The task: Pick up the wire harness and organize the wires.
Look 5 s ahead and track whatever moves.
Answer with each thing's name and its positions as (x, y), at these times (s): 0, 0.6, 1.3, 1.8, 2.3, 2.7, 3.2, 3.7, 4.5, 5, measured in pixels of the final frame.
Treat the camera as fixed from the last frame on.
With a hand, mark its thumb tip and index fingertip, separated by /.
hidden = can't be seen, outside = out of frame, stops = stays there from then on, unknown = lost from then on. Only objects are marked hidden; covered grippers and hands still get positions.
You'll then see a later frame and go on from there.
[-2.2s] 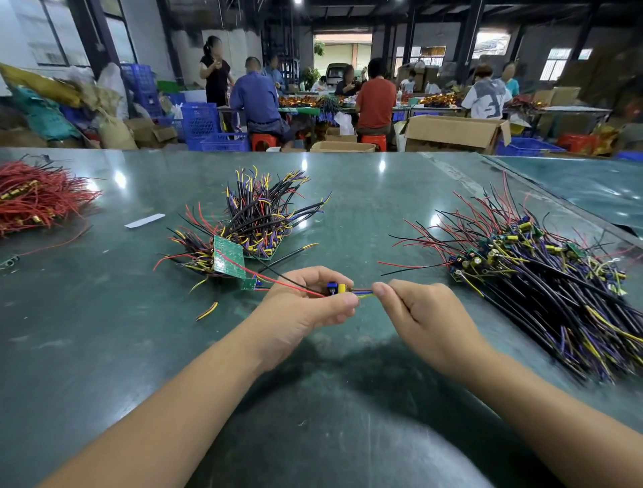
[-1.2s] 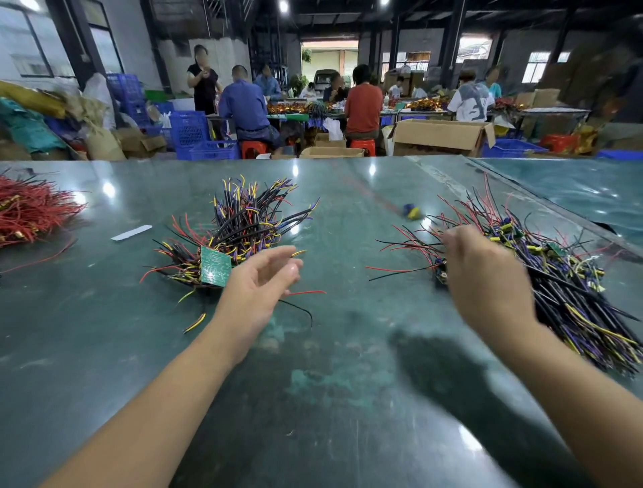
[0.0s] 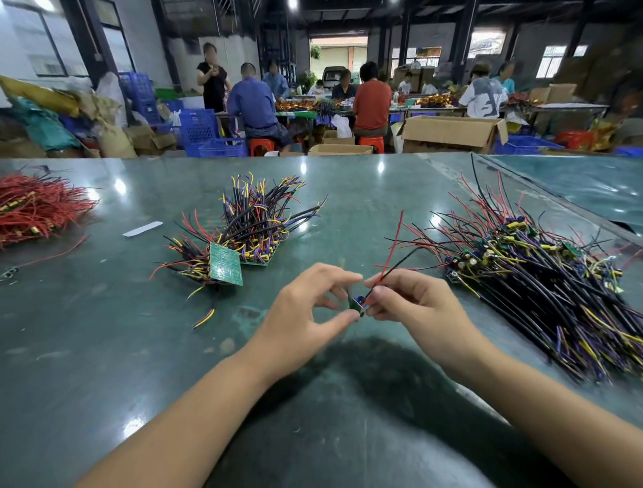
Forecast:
wire harness with small circuit board: (362, 302) (376, 301) (354, 285) (361, 287) (379, 289) (362, 298) (352, 314) (348, 322) (354, 323) (349, 301)
left hand: (358, 313)/(363, 278) (337, 273)/(356, 311) (354, 315)/(370, 300) (353, 310)/(371, 309) (348, 300)/(349, 272) (345, 287)/(352, 289) (331, 282)/(329, 302) (294, 250)/(312, 287) (361, 300)/(362, 297) (344, 289)/(351, 286)
right hand: (374, 292)/(365, 293) (398, 297)/(397, 296) (362, 284)/(338, 290) (367, 298)/(355, 284) (381, 285)/(374, 283) (365, 299)/(358, 304) (352, 307)/(346, 324) (350, 317)/(343, 332) (348, 308)/(340, 322) (364, 317)/(359, 323)

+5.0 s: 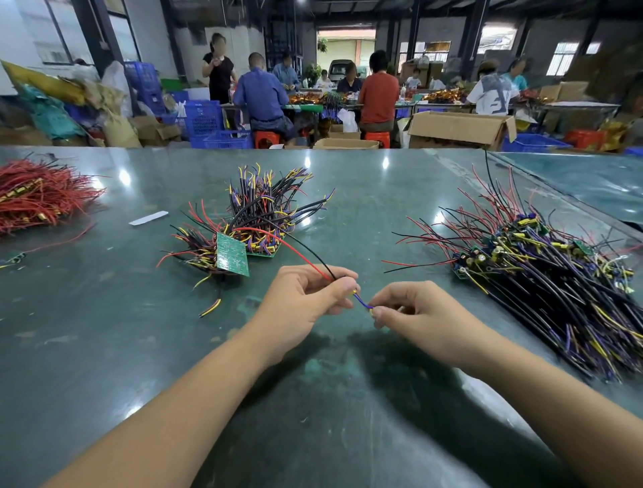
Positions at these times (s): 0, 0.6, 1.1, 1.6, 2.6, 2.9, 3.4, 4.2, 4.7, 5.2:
wire harness with small circuit board: (356, 294) (350, 286) (345, 290) (346, 286) (343, 275) (342, 276) (351, 285) (337, 272) (502, 194) hidden
left hand: (351, 282)/(359, 279) (346, 272)/(353, 276) (359, 302)/(359, 290) (355, 303)/(363, 284) (343, 273)/(352, 264) (344, 278)/(354, 264) (351, 280)/(354, 281) (323, 263)/(323, 264) (284, 242)/(275, 224) (236, 249)/(214, 245)
right hand: (370, 311)/(366, 317) (371, 298)/(383, 311) (371, 297)/(386, 314) (381, 280)/(372, 312) (371, 283)/(370, 293) (374, 285)/(372, 292) (365, 283)/(367, 293) (390, 282)/(407, 289) (551, 224)/(567, 246) (429, 294)/(420, 279)

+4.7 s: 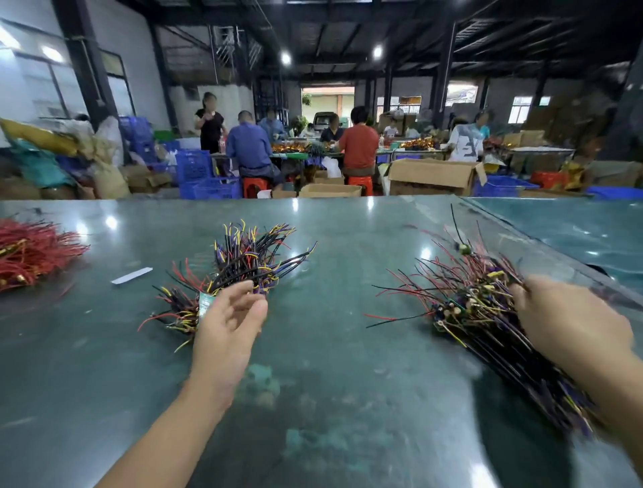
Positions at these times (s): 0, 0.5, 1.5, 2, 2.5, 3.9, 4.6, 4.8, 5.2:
green circuit panel with wires: (187, 306) (200, 307) (280, 273) (315, 321) (359, 380) (309, 373) (213, 321) stops
left hand: (264, 304)/(255, 287) (218, 310)/(196, 305) (273, 319)/(277, 272) (318, 344)/(353, 350) (329, 348)/(337, 346) (296, 331)/(305, 329) (260, 304)/(276, 297) (346, 373)/(361, 365) (289, 323)/(300, 323)
right hand: (512, 280)/(530, 300) (408, 350)/(398, 336) (372, 339)/(357, 340) unknown

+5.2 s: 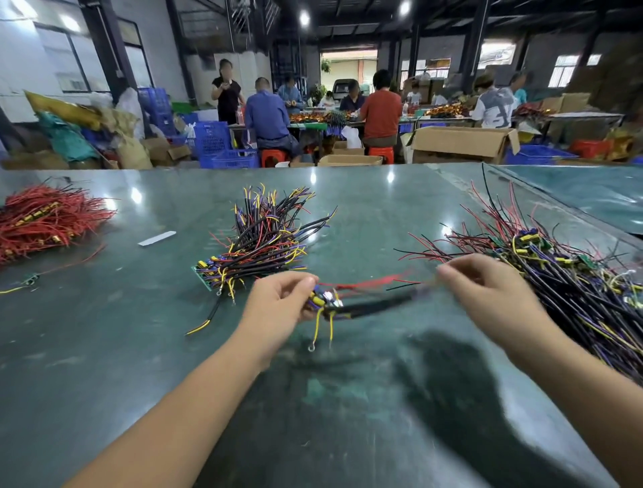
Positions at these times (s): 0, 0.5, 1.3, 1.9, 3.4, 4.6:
wire harness with small circuit board: hidden (378, 303) (375, 316) (407, 304) (368, 355) (355, 311)
wire harness with small circuit board: hidden hidden hidden (310, 257) (336, 282) (336, 282)
wire harness with small circuit board: hidden hidden hidden (297, 257) (334, 290) (334, 290)
left hand: (312, 281)/(323, 281) (356, 314)/(361, 295) (360, 324)/(369, 310) (301, 268)/(308, 264) (296, 251)/(306, 296) (348, 292)/(356, 291)
right hand: (434, 264)/(437, 270) (384, 299)/(370, 304) (372, 318)/(367, 324) (391, 304)/(393, 313) (355, 361)/(355, 358) (355, 355)/(359, 363)

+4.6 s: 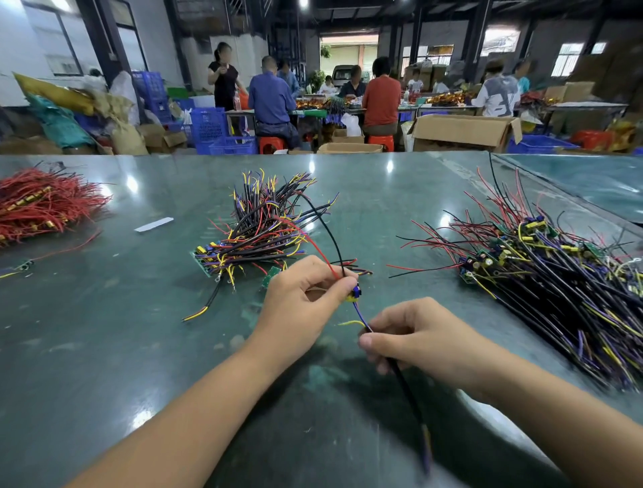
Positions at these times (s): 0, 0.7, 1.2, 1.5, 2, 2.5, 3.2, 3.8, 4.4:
wire harness with small circuit board: (357, 298) (353, 268) (350, 280) (347, 282) (356, 280) (357, 291) (361, 296) (353, 292) (342, 281)
left hand: (350, 279)/(358, 278) (346, 266)/(353, 254) (352, 279)/(350, 273) (344, 272)/(348, 274) (357, 285)/(363, 278) (358, 287)/(365, 280) (361, 293)/(370, 291) (353, 285)/(362, 289) (331, 275)/(334, 277)
right hand: (356, 342)/(360, 349) (382, 287)/(374, 304) (382, 298)/(387, 305) (384, 291)/(384, 295) (392, 288)/(377, 315) (385, 296)/(390, 312) (379, 302)/(378, 313) (373, 281)/(391, 297) (414, 290)/(423, 314)

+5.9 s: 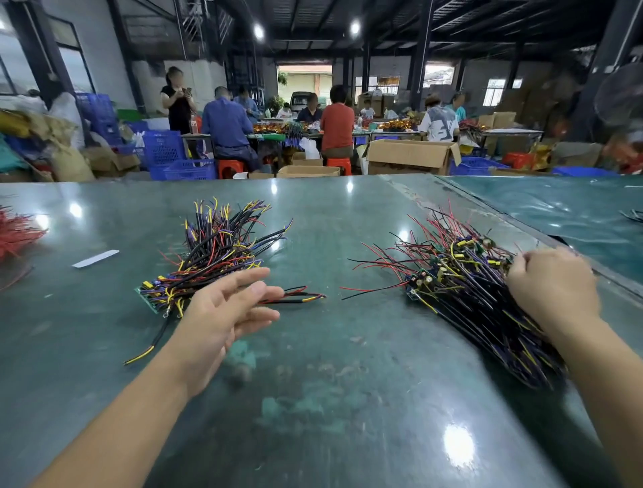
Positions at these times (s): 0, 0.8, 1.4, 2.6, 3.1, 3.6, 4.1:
wire harness with small circuit board: (291, 292) (271, 281) (338, 339) (309, 346) (346, 308) (362, 291) (330, 323)
wire harness with small circuit board: (291, 301) (266, 287) (326, 342) (285, 350) (236, 319) (219, 285) (228, 287)
left hand: (261, 288)/(270, 271) (261, 300)/(258, 286) (320, 334)/(317, 313) (321, 343)/(321, 327) (257, 297)/(252, 289) (213, 282)/(214, 251) (313, 322)/(318, 334)
right hand: (526, 258)/(533, 269) (347, 328)/(332, 323) (328, 315)/(322, 304) (324, 333)/(315, 334) (356, 297)/(344, 280) (362, 293)/(366, 293) (322, 325)/(333, 327)

